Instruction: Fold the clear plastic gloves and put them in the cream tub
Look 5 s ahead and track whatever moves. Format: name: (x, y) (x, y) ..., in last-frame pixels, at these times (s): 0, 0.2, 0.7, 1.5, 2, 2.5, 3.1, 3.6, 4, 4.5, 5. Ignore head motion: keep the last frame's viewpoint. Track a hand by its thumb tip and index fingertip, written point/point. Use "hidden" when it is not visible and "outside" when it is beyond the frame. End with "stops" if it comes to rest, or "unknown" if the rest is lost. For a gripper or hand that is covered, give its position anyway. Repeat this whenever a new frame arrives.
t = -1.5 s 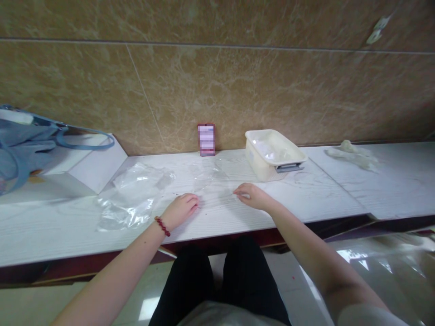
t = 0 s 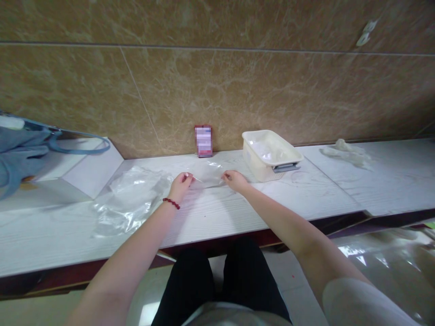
left hand: (193, 174)/(192, 177) (193, 169)/(190, 167) (195, 173)/(195, 170) (191, 167)/(189, 163) (181, 172)/(183, 164) (205, 178)/(204, 171) (205, 182)/(200, 171) (216, 187)/(212, 176) (218, 184)/(215, 173) (210, 179)/(214, 171) (198, 164)/(207, 164)
right hand: (223, 176)/(222, 179) (223, 172)/(223, 176) (223, 173)/(224, 174) (222, 173)/(223, 172) (223, 174)/(220, 171) (222, 174)/(221, 172) (231, 174)/(230, 175) (225, 181)/(228, 184) (225, 179)/(228, 183) (226, 171)/(227, 175) (224, 167)/(217, 168)

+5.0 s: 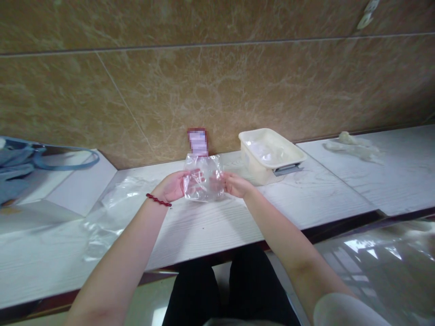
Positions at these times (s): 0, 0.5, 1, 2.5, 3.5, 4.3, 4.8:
clear plastic glove: (203, 178) (206, 188) (205, 191) (203, 185) (204, 180) (245, 143) (273, 145)
left hand: (191, 173)/(201, 171) (193, 187)/(202, 182) (192, 187)/(195, 179) (194, 189)/(196, 177) (199, 192)/(197, 170) (199, 188)/(199, 172) (201, 189)/(203, 179)
right hand: (220, 173)/(212, 175) (215, 184)/(213, 183) (216, 184)/(214, 181) (216, 183)/(214, 174) (214, 179)/(214, 176) (254, 142)/(256, 140) (281, 147)/(281, 143)

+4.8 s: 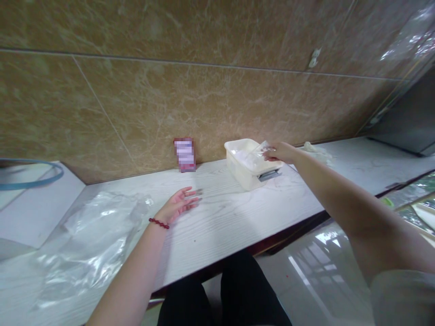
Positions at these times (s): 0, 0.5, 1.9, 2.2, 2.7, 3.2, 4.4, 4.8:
left hand: (191, 199)/(192, 189) (191, 199)/(192, 189) (178, 217)/(183, 210) (127, 247)/(130, 228) (77, 291)/(94, 266) (107, 276)/(111, 259) (94, 264)/(98, 260) (64, 271)/(68, 268)
right hand: (263, 156)/(262, 153) (266, 163)/(268, 153) (197, 188)/(196, 188) (197, 188)/(196, 189) (197, 188)/(197, 188) (198, 187)/(198, 188) (108, 250)/(107, 246) (113, 227)/(110, 229)

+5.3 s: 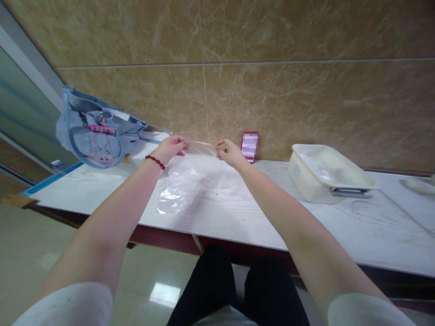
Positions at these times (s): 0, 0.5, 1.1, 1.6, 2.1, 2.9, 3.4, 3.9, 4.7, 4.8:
clear plastic glove: (200, 163) (243, 147) (252, 175) (246, 188) (239, 187) (235, 183) (238, 181) stops
left hand: (189, 143)/(188, 144) (231, 128)/(232, 129) (241, 176)/(242, 176) (240, 211)/(242, 206) (220, 177)/(217, 173) (229, 177)/(224, 172) (238, 179)/(235, 176) (233, 192)/(233, 186) stops
right hand: (216, 149)/(217, 148) (258, 139)/(256, 140) (271, 175)/(266, 171) (265, 202)/(261, 200) (269, 212)/(259, 204) (238, 195)/(234, 190) (240, 187)/(238, 177) (243, 186)/(239, 185) (248, 190)/(243, 192) (248, 190)/(243, 192)

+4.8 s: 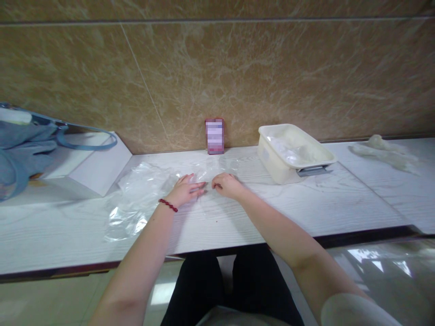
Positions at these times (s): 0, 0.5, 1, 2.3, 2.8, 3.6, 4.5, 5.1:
clear plastic glove: (208, 179) (210, 178) (218, 176) (230, 176) (226, 180) (228, 183) (223, 182) (222, 186)
left hand: (203, 191)/(204, 184) (202, 198)/(201, 184) (203, 192)/(201, 177) (234, 162)/(233, 157) (223, 171)/(223, 171) (227, 177)/(228, 171) (202, 216)/(211, 209) (205, 210)/(208, 208)
right hand: (218, 186)/(213, 189) (229, 183)/(219, 187) (238, 167)/(240, 165) (243, 167)/(241, 159) (242, 173)/(231, 170) (241, 177)/(230, 172) (252, 175)/(239, 169) (249, 207)/(242, 197)

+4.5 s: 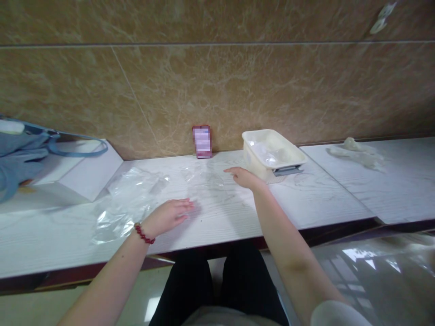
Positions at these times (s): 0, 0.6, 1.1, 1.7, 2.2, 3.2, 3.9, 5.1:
clear plastic glove: (209, 184) (206, 187) (207, 189) (209, 186) (206, 188) (206, 193) (205, 180) (202, 181)
left hand: (186, 215)/(196, 209) (189, 210)/(193, 209) (194, 217)/(198, 213) (207, 203)/(208, 203) (201, 211)/(204, 207) (193, 208)/(195, 207) (192, 182)/(191, 176) (180, 175)/(179, 172)
right hand: (235, 177)/(223, 171) (231, 206)/(225, 197) (226, 205)/(226, 205) (224, 200)/(220, 192) (222, 195)/(219, 194) (225, 195)/(223, 195) (218, 175)/(220, 176) (222, 175)/(221, 167)

